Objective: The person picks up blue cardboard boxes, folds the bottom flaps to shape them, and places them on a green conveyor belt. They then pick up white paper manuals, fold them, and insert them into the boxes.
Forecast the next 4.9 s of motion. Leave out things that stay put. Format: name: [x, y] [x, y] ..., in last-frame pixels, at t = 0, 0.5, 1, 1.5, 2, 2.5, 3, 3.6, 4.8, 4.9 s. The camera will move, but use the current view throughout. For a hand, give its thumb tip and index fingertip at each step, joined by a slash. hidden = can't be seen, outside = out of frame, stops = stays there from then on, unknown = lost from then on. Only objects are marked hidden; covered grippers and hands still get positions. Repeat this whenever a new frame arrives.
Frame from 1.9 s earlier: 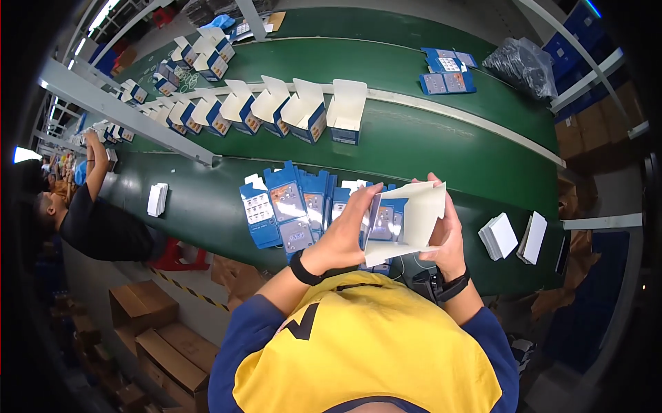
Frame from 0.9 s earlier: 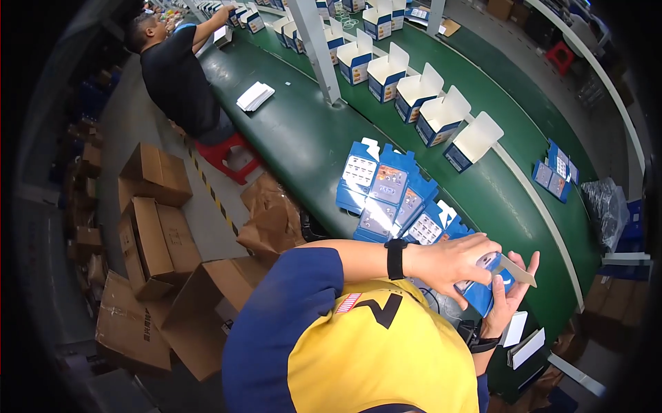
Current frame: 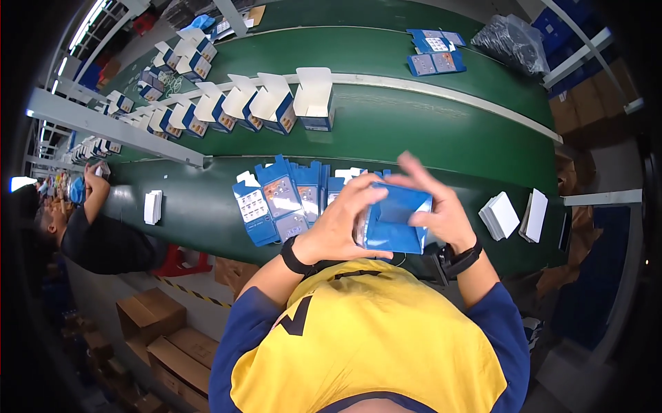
blue cardboard box: [395, 219] [377, 187] [360, 100] [367, 111] stops
blue cardboard box: [344, 186] [344, 186] [344, 186] [378, 213] [431, 212] [479, 211] [474, 221] [461, 228] [469, 247] [468, 248]
left hand: [387, 262]/[392, 195] [384, 221]/[394, 195] [358, 218]/[351, 185] [362, 211]/[360, 185] [417, 191]/[399, 156] [458, 259]/[451, 166] [442, 243]/[445, 169] [447, 261]/[456, 222] [453, 281]/[464, 234] [452, 282]/[462, 236]
right hand: [398, 223]/[394, 161] [427, 157]/[407, 155] [375, 132]/[400, 95] [393, 214]/[395, 208] [434, 254]/[457, 210] [476, 274]/[490, 177] [485, 266]/[487, 185] [468, 218]/[463, 179] [468, 229]/[455, 217] [470, 227]/[456, 216]

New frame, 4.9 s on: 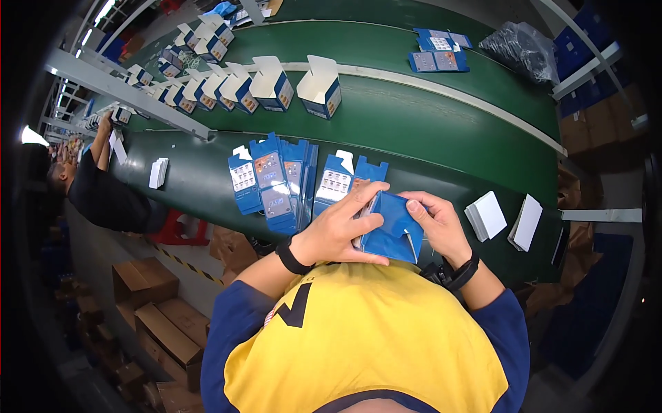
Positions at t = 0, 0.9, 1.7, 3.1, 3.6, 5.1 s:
blue cardboard box: [391, 227] [387, 231] [391, 231] [375, 98] stops
blue cardboard box: [346, 183] [346, 183] [346, 183] [346, 183] [375, 191] [426, 197]
left hand: [380, 263]/[386, 213] [381, 277]/[397, 208] [383, 282]/[397, 213] [364, 191]/[344, 165] [375, 196]/[357, 163] [411, 237]/[417, 206]
right hand: [405, 207]/[397, 196] [395, 239]/[397, 205] [395, 243]/[395, 210] [392, 128]/[414, 92] [386, 209]/[393, 197] [444, 200]/[442, 162]

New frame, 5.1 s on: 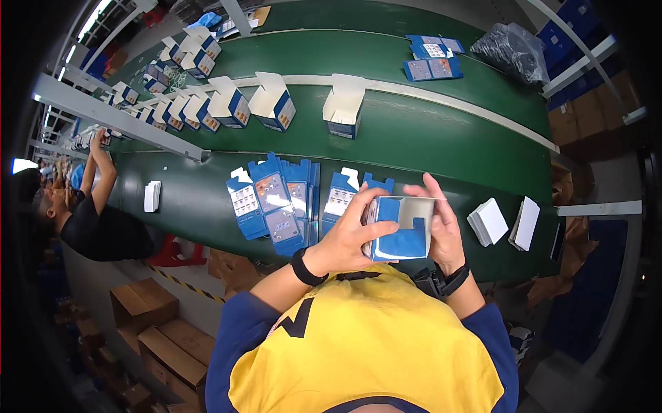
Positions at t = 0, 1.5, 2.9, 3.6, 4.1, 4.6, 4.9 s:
blue cardboard box: [399, 227] [418, 212] [396, 117] stops
blue cardboard box: [346, 196] [346, 196] [385, 201] [444, 202] [446, 218] [453, 212] [453, 209]
left hand: [394, 260]/[398, 227] [408, 245]/[405, 173] [365, 198]/[360, 182] [420, 222]/[404, 176] [416, 231]/[417, 173] [430, 240]/[438, 211] [429, 241]/[433, 202]
right hand: [428, 218]/[424, 174] [456, 187]/[424, 161] [408, 138]/[411, 117] [424, 236]/[446, 175] [448, 254]/[451, 171] [468, 200]/[455, 162] [447, 219]/[449, 184]

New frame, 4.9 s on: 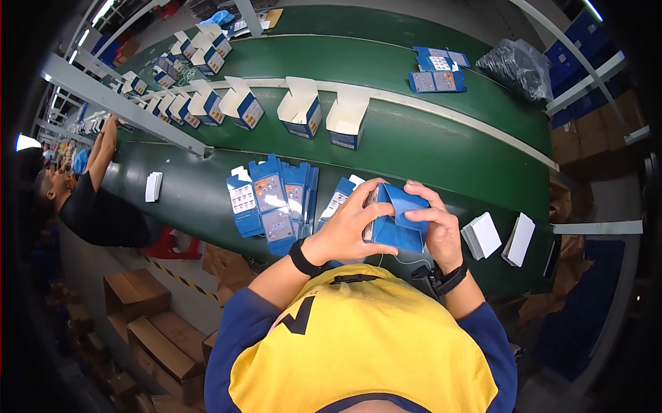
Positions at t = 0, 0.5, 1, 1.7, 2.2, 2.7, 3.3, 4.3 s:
blue cardboard box: [397, 219] [391, 227] [402, 221] [389, 131] [381, 127] stops
blue cardboard box: [339, 202] [339, 202] [339, 202] [339, 202] [378, 211] [423, 213] [447, 216] [438, 232]
left hand: [392, 254]/[395, 212] [382, 261]/[393, 210] [409, 254]/[394, 173] [358, 221]/[345, 193] [365, 203]/[354, 192] [398, 242]/[395, 191] [402, 243]/[406, 197] [404, 264]/[418, 215]
right hand: [410, 231]/[414, 193] [388, 230]/[395, 198] [454, 215]/[437, 169] [392, 155]/[417, 124] [396, 226]/[397, 216] [395, 240]/[416, 185] [416, 226]/[437, 173] [412, 229]/[414, 195]

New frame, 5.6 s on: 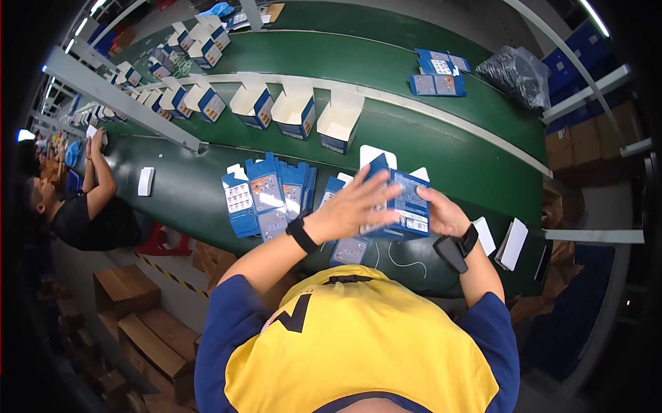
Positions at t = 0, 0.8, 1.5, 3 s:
blue cardboard box: [396, 198] [389, 127] stops
blue cardboard box: [343, 222] [362, 221] [408, 219] [415, 235]
left hand: [372, 212]/[391, 188] [346, 217]/[333, 196] [401, 255]/[402, 205] [405, 266]/[421, 223]
right hand: [421, 182]/[406, 171] [376, 232]/[378, 230] [414, 221]/[430, 173] [411, 239]/[419, 196]

